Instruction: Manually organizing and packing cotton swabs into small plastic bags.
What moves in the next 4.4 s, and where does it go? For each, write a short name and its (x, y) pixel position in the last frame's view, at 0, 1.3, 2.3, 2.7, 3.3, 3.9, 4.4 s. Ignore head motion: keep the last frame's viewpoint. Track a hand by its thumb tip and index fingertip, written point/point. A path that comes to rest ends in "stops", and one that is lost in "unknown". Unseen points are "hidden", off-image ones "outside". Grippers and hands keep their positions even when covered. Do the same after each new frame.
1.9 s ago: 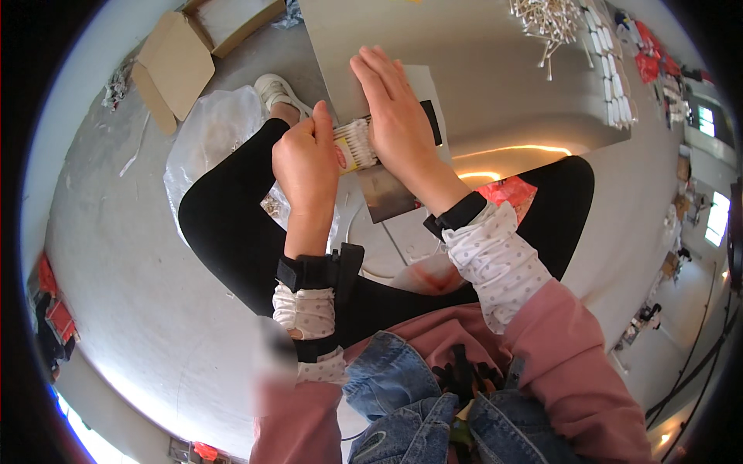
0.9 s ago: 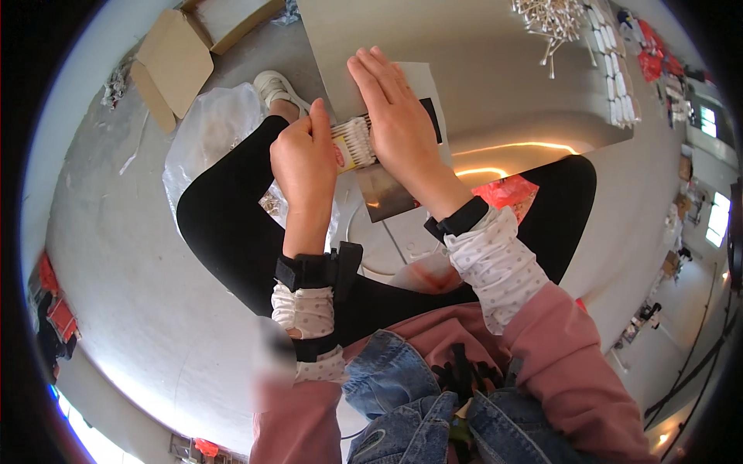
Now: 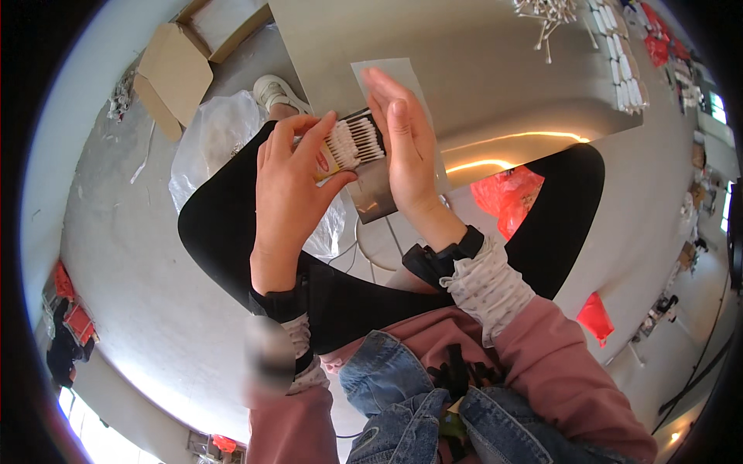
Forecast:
small clear plastic swab bag with yellow label: (332, 152) (341, 148) (334, 154) (328, 153) (250, 204) (436, 125) (440, 140)
bunch of wooden cotton swabs: (361, 139) (353, 139) (341, 148) (335, 148) hidden hidden hidden
left hand: (346, 175)/(334, 116) (327, 117)/(313, 145) (345, 178)/(333, 122) (341, 168)/(323, 122) (264, 188)/(257, 174) (425, 122)/(427, 105) (426, 138)/(430, 123)
right hand: (402, 99)/(375, 71) (364, 89)/(357, 63) (374, 90)/(344, 68) (363, 99)/(332, 78) (302, 166)/(296, 119) (455, 115)/(446, 106) (452, 134)/(445, 127)

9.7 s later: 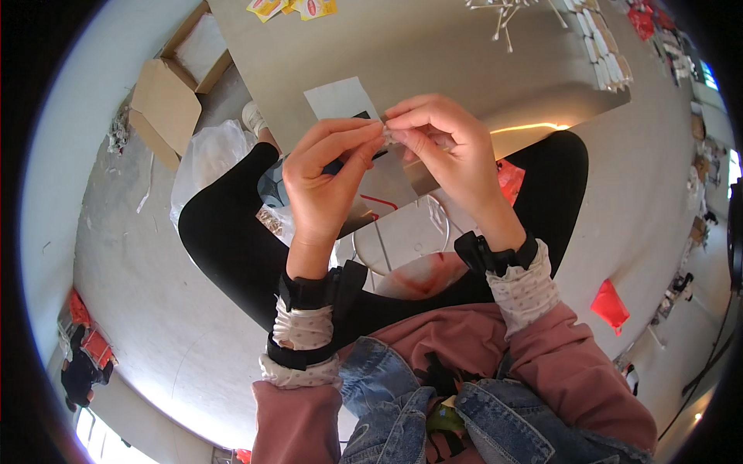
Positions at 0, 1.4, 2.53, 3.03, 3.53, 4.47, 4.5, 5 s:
small clear plastic swab bag with yellow label: (389, 137) (398, 136) (406, 136) (389, 146) (390, 173) (395, 198) (396, 203) (428, 299)
left hand: (371, 140)/(377, 128) (375, 144)/(379, 129) (396, 145)/(394, 129) (376, 150)/(376, 144) (381, 185)/(375, 176) (383, 179)/(385, 180) (386, 179)/(389, 181) (408, 272)/(424, 266)
right hand: (401, 130)/(393, 125) (418, 130)/(409, 122) (415, 131)/(408, 126) (407, 152)/(407, 148) (411, 167)/(409, 163) (413, 168)/(408, 168) (413, 169)/(409, 170) (437, 263)/(428, 264)

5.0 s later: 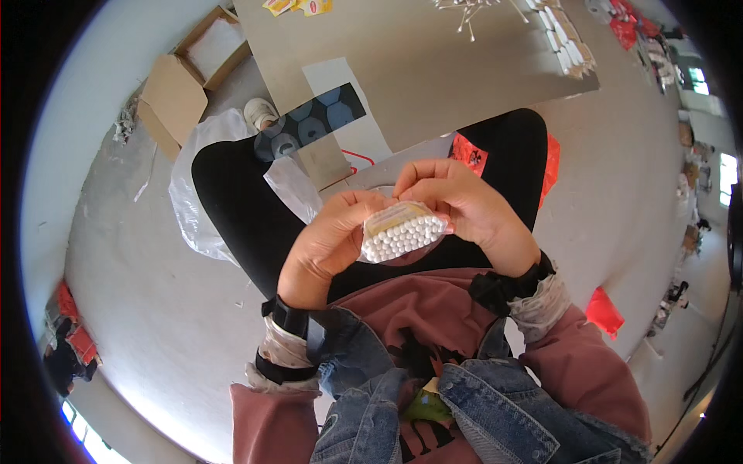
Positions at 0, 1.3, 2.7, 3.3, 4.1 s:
small clear plastic swab bag with yellow label: (402, 232) (373, 120) (373, 130) (371, 127) (383, 126)
left hand: (381, 201)/(398, 204) (365, 131)/(362, 113) (375, 159)/(376, 144) (372, 152)/(369, 135) (375, 142)/(369, 132)
right hand: (408, 192)/(400, 196) (391, 118)/(385, 110) (395, 152)/(395, 143) (389, 141)/(393, 134) (396, 134)/(400, 127)

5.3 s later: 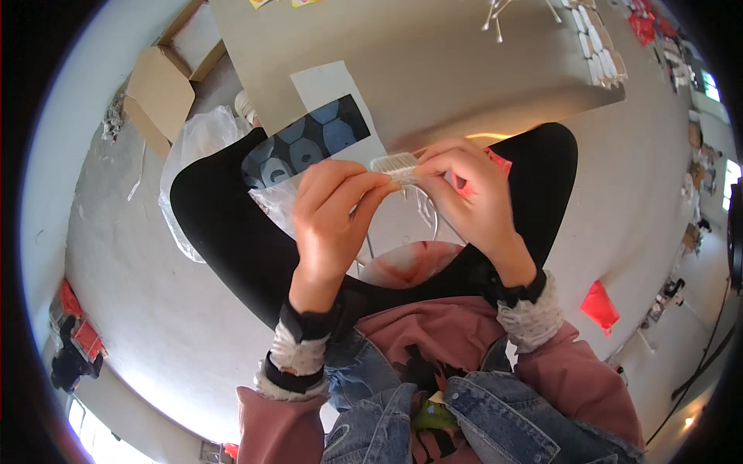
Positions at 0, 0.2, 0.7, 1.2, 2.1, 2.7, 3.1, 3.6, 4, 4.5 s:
small clear plastic swab bag with yellow label: (396, 169) (398, 166) (415, 160) (423, 219) (435, 265) (440, 275) (435, 258) (431, 238) (440, 216) (443, 110)
left hand: (380, 182)/(374, 175) (384, 184)/(375, 177) (352, 179)/(332, 148) (441, 246)/(400, 196) (441, 274)/(427, 237) (447, 285)/(436, 248) (443, 272)/(429, 227) (441, 255)/(420, 203) (436, 235)/(415, 189) (436, 226)/(431, 212)
right hand: (424, 170)/(427, 166) (424, 172)/(426, 168) (453, 163)/(453, 160) (453, 200)/(412, 189) (454, 248)/(462, 177) (446, 264)/(437, 244) (445, 260)/(436, 225) (439, 236)/(431, 207) (449, 216)/(440, 185) (443, 70)/(421, 53)

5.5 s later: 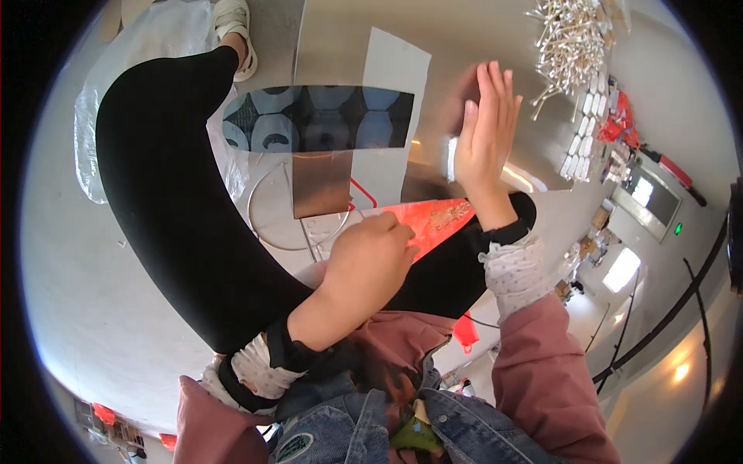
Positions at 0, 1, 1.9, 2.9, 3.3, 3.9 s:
small clear plastic swab bag with yellow label: (456, 160) (465, 146) (425, 172) (442, 153) (440, 160) (430, 176)
left hand: (411, 253)/(407, 241) (460, 148)/(470, 115) (425, 182)/(447, 156) (437, 167)/(448, 159) (436, 172)/(445, 166) (416, 192)/(430, 170)
right hand: (469, 103)/(481, 68) (474, 165)/(480, 154) (443, 182)/(460, 164) (467, 178)/(477, 176) (466, 182)/(476, 180) (459, 194)/(459, 185)

